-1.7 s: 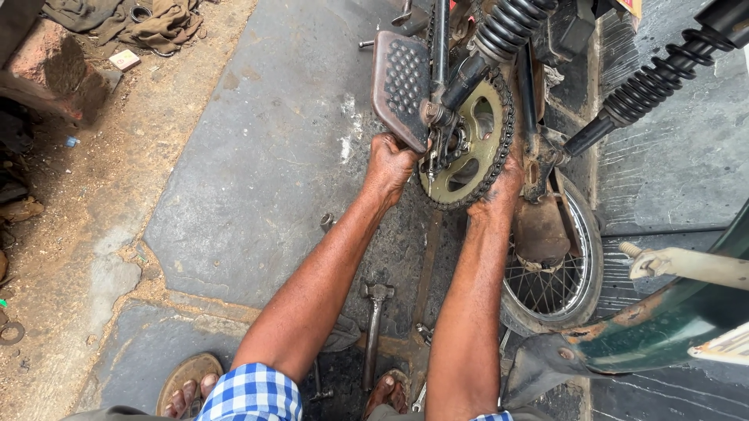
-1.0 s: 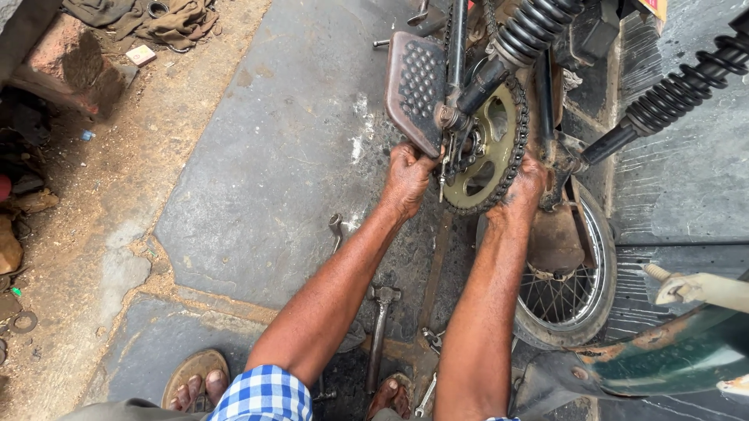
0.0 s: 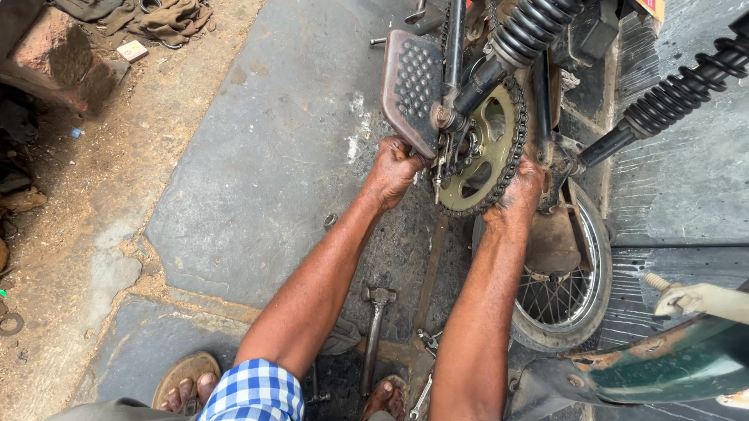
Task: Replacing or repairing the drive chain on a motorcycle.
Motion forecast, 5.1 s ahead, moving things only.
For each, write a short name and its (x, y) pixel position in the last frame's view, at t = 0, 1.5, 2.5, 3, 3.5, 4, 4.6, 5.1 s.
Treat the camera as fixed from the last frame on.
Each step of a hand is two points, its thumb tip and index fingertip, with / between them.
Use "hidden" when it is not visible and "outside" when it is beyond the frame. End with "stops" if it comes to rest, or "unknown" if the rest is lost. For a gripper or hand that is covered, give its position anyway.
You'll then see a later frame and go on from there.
left hand: (433, 163)/(435, 155) (435, 157)/(434, 149) (441, 151)/(439, 147) (445, 152)/(440, 157) (442, 155)/(443, 147) (441, 155)/(444, 146) (438, 146)/(432, 144) (438, 148)/(435, 157)

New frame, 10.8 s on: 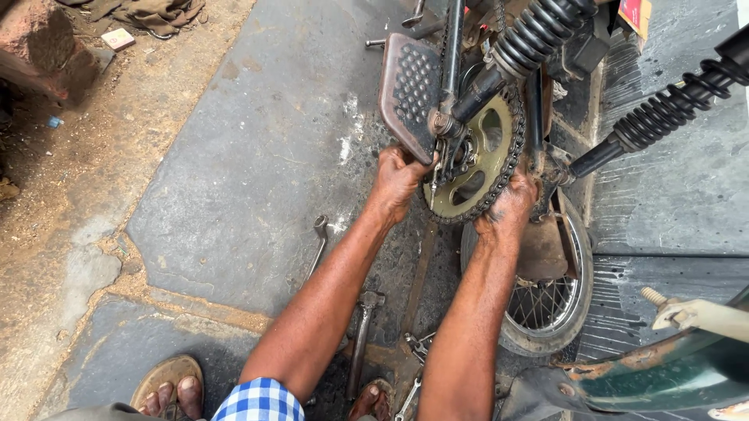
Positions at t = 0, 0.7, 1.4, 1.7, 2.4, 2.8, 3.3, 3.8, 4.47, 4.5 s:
left hand: (436, 160)/(429, 157) (439, 154)/(431, 151) (438, 156)/(432, 153) (441, 157)/(432, 164) (438, 157)/(435, 161) (446, 150)/(435, 147) (450, 153)/(433, 157) (431, 162)/(422, 165) (440, 152)/(434, 160) (440, 153)/(434, 161)

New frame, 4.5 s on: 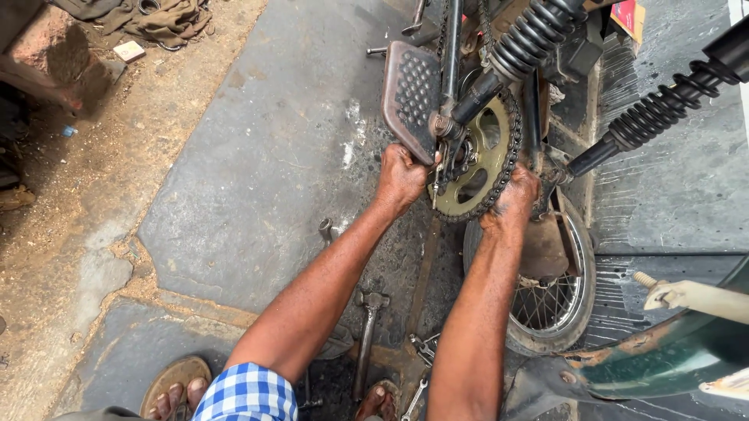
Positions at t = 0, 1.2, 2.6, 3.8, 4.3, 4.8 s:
long offset ring spanner: (326, 233) (326, 233) (431, 264) (408, 249) (403, 243) (399, 239)
left hand: (439, 158)/(433, 166) (436, 158)/(431, 155) (429, 207)/(418, 202) (409, 215)/(403, 184) (410, 216)/(398, 180) (405, 210)/(401, 179)

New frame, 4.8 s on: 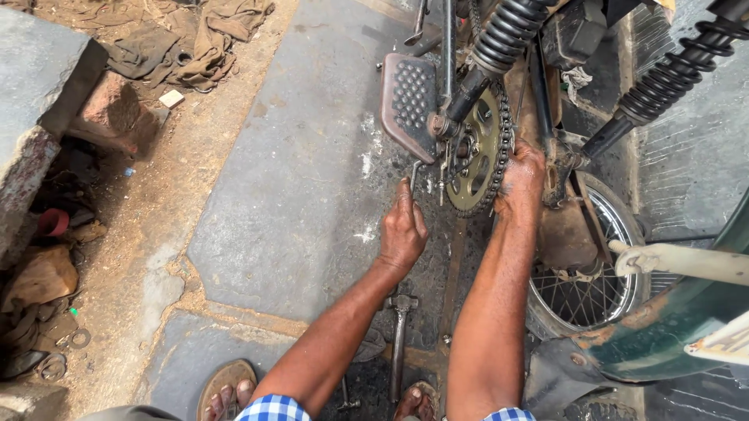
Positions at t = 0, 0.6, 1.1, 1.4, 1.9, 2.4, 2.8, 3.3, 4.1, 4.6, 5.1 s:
long offset ring spanner: (404, 234) (343, 280) (320, 271) stops
slim steel spanner: (497, 199) (497, 232) (487, 206) hidden hidden hidden hidden hidden hidden hidden hidden
left hand: (411, 207)/(403, 179) (349, 261)/(332, 243) (452, 151)/(444, 162) (446, 144)/(442, 168) (445, 146)/(443, 167) (446, 146)/(436, 170) (441, 148)/(433, 166) (443, 146)/(436, 164) (587, 253)/(583, 246) unknown
right hand: (499, 143)/(491, 135) (504, 143)/(499, 134) (502, 144)/(498, 139) (509, 142)/(509, 128) (508, 145)/(511, 130) (503, 145)/(495, 136) (506, 143)/(499, 134) (502, 142)/(498, 135) (619, 178)/(596, 173) unknown

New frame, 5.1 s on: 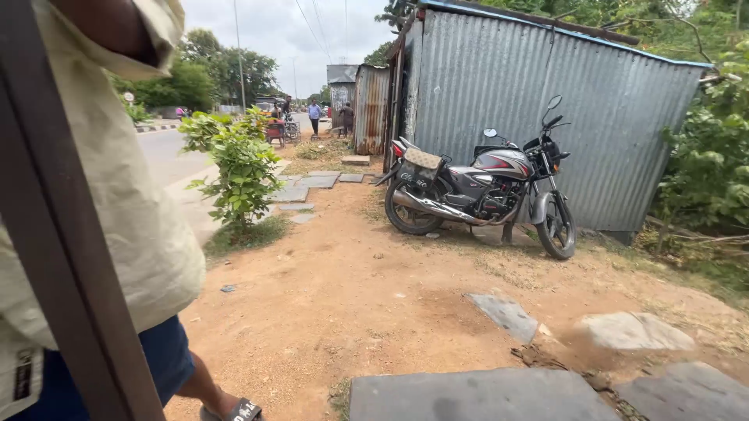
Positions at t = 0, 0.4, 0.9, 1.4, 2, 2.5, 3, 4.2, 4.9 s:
long offset ring spanner: (341, 295) (341, 295) (410, 318) (465, 281) (479, 288) (480, 294) (487, 296) (478, 297) (508, 302)
slim steel spanner: hidden (746, 343) (746, 343) (746, 343) (692, 296) (715, 296) (701, 292) (681, 290) (678, 292)
left hand: outside (492, 259)/(497, 253) (447, 233)/(448, 225) (486, 248)/(471, 251) (503, 258)/(493, 251) (507, 262)/(494, 249) (509, 270)/(499, 252) (480, 285)/(477, 254) (527, 275)/(511, 257)
right hand: (538, 386)/(541, 386) (453, 362)/(469, 372) (404, 341)/(417, 342) (462, 298)/(467, 295) (616, 239)/(594, 220) (588, 223)/(582, 210) (584, 225)/(581, 215) (584, 232)/(586, 215) (580, 230)/(580, 219)

